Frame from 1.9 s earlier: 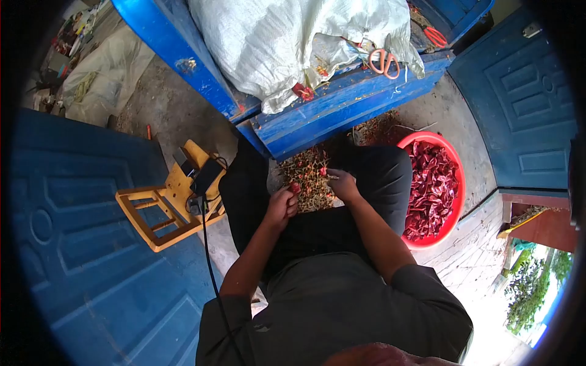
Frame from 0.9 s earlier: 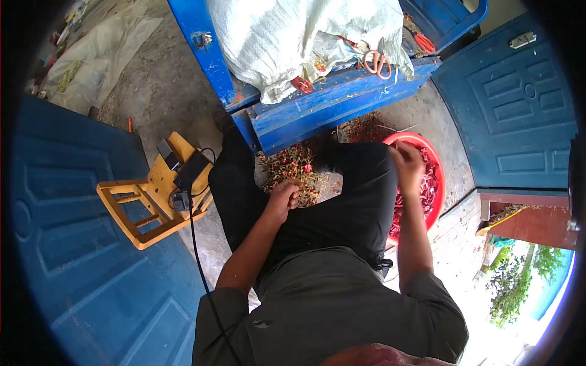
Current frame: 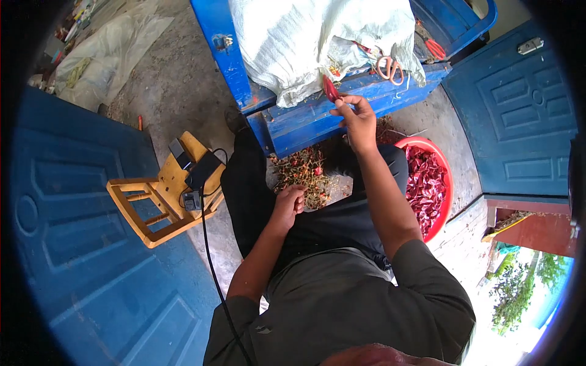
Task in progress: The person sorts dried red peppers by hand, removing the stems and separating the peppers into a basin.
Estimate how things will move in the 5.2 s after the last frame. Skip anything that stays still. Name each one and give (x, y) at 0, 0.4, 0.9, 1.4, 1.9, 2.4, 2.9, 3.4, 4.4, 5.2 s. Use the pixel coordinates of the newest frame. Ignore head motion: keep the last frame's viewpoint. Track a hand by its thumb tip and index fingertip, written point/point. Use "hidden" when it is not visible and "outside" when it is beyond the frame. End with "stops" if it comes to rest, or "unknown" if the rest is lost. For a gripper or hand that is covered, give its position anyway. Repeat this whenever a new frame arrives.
dried red pepper: (331, 90) (316, 204) (310, 201) (304, 198) (305, 191) (304, 191) (314, 184) (312, 188) (435, 184) hidden
white woven sack: (313, 41) (313, 41) (313, 41) (313, 41) (313, 41) (313, 41) (313, 41) (313, 41) (313, 41) (295, 22)
left hand: (301, 190)/(304, 189) (306, 191)/(309, 189) (295, 188)/(302, 187) (301, 187)/(308, 187) (300, 185)/(308, 185) (301, 186)/(306, 184) (310, 181)/(314, 179) (306, 184)/(310, 181) (311, 196)/(314, 194) (302, 181)/(305, 180)
right hand: (339, 102)/(342, 101) (333, 201)/(329, 197) (300, 211)/(302, 205) (307, 192)/(311, 190) (312, 185)/(313, 183) (310, 183)/(311, 185) (329, 166)/(325, 170) (323, 183)/(320, 178) (446, 184)/(447, 182) (287, 28)/(285, 26)

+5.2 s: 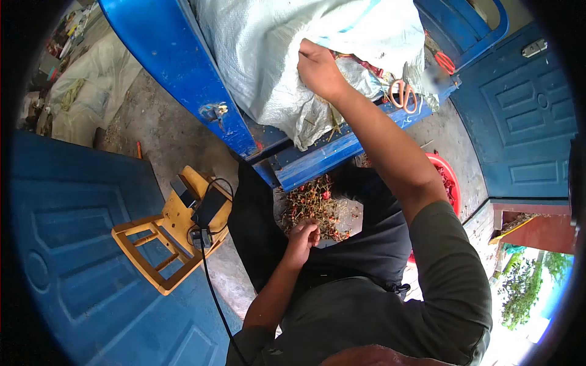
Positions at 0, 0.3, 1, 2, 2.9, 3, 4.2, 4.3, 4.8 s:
white woven sack: (302, 57) (307, 56) (308, 58) (311, 61) (319, 60) stops
dried red pepper: hidden hidden hidden (327, 117) (335, 118) (337, 118) (322, 231) (324, 233) (321, 240)
left hand: (314, 225)/(317, 223) (315, 226)/(318, 224) (318, 229)/(321, 227) (317, 229)/(320, 227) (316, 232)/(319, 231) (316, 232)/(319, 231) (329, 229)/(334, 229) (333, 233)/(337, 231) (330, 238)/(332, 238)
right hand: (291, 60)/(288, 58) (289, 78)/(289, 72) (301, 87)/(308, 70) (360, 91)/(364, 79) (346, 122)/(339, 110) (349, 120)/(342, 109) (331, 227)/(334, 221) (337, 226)/(332, 224) (334, 232)/(332, 229)

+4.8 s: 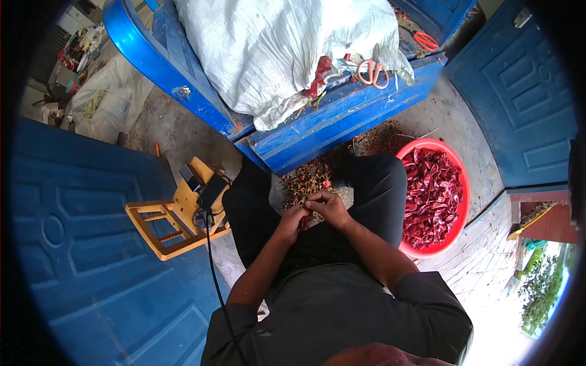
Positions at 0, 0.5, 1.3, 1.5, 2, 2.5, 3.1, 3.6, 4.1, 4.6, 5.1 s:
dried red pepper: (305, 217) (314, 203) (320, 196) (322, 193) (303, 201) (302, 202) hidden hidden hidden hidden hidden
dried red pepper: (313, 89) (313, 89) (313, 89) (313, 89) (313, 89) (313, 89) (313, 89) (314, 92) (338, 120) (309, 217) (302, 216)
left hand: (307, 210)/(310, 211) (308, 205)/(313, 207) (313, 198)/(316, 197) (314, 195)/(319, 193) (296, 201)/(298, 199) (299, 201)/(302, 203) (307, 203)/(311, 202) (295, 203)/(299, 203) (301, 206)/(304, 205) (306, 205)/(309, 208) (300, 201)/(307, 201)
right hand: (309, 204)/(309, 202) (316, 191)/(313, 197) (324, 185)/(326, 187) (328, 178)/(324, 185) (328, 188)/(326, 189) (306, 197)/(307, 192) (425, 174)/(431, 165) (303, 96)/(318, 92) (342, 133)/(350, 127) (325, 222)/(319, 212) (303, 218)/(305, 210)

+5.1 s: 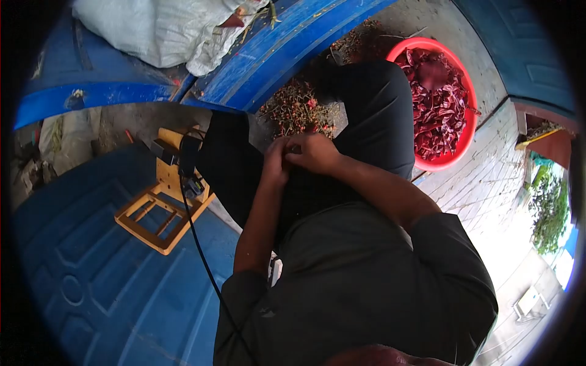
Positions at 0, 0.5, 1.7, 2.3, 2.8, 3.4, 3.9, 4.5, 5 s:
dried red pepper: (289, 156) (289, 146) (292, 133) (277, 132) (296, 115) hidden hidden hidden hidden
left hand: (281, 139)/(290, 136) (281, 136)/(288, 135) (284, 133)/(289, 135) (267, 135)/(272, 139) (286, 136)/(289, 135) (297, 126)/(299, 126) (301, 102)/(303, 103) (307, 116)/(308, 114) (292, 140)/(296, 139)
right hand: (290, 159)/(290, 149) (292, 141)/(295, 134) (292, 121)/(293, 126) (312, 117)/(315, 114) (306, 115)/(305, 105) (373, 125)/(371, 126) (354, 136)/(353, 138) (359, 129)/(358, 126) (442, 97)/(440, 97)

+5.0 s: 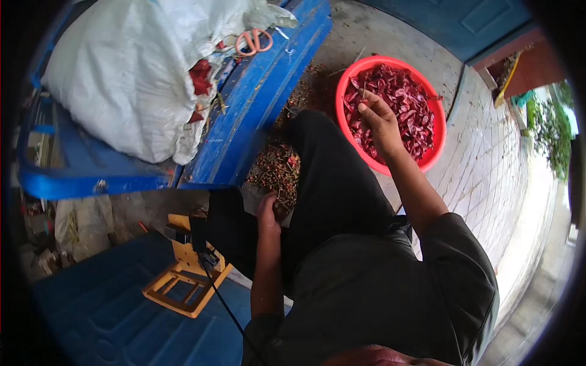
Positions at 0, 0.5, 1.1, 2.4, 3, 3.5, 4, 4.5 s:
dried red pepper: (365, 103) (264, 218) (270, 208) (272, 206) (264, 184) (260, 189) (258, 193) hidden
left hand: (273, 196)/(275, 194) (255, 202)/(261, 198) (263, 199)/(270, 197) (267, 199)/(271, 200) (260, 191)/(262, 189) (258, 195)/(259, 193) (258, 198)/(259, 198) (264, 193)/(267, 189)
right hand: (361, 108)/(360, 108) (266, 213)/(261, 207) (270, 211)/(270, 203) (264, 188)/(267, 190) (265, 171)/(266, 176) (275, 158)/(278, 163) (258, 192)/(255, 182) (380, 97)/(381, 87)

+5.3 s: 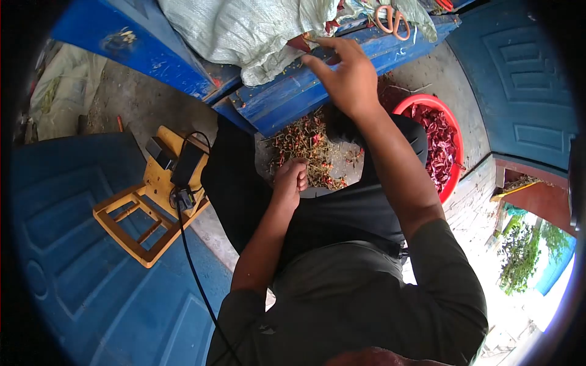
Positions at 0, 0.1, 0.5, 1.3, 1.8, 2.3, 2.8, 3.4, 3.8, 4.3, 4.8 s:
dried red pepper: (299, 42) (299, 42) (305, 67) (299, 186) (302, 182) (305, 177) (303, 172) (301, 164) (293, 163) (415, 139) hidden
right hand: (313, 58)/(320, 44) (298, 51)/(304, 37) (305, 84)/(313, 61) (304, 199)/(297, 188) (304, 179)/(306, 171) (311, 169)/(305, 165) (307, 161)/(307, 160) (345, 131)/(341, 136) (316, 168)/(313, 149) (418, 142)/(421, 135) (340, 34)/(345, 22)

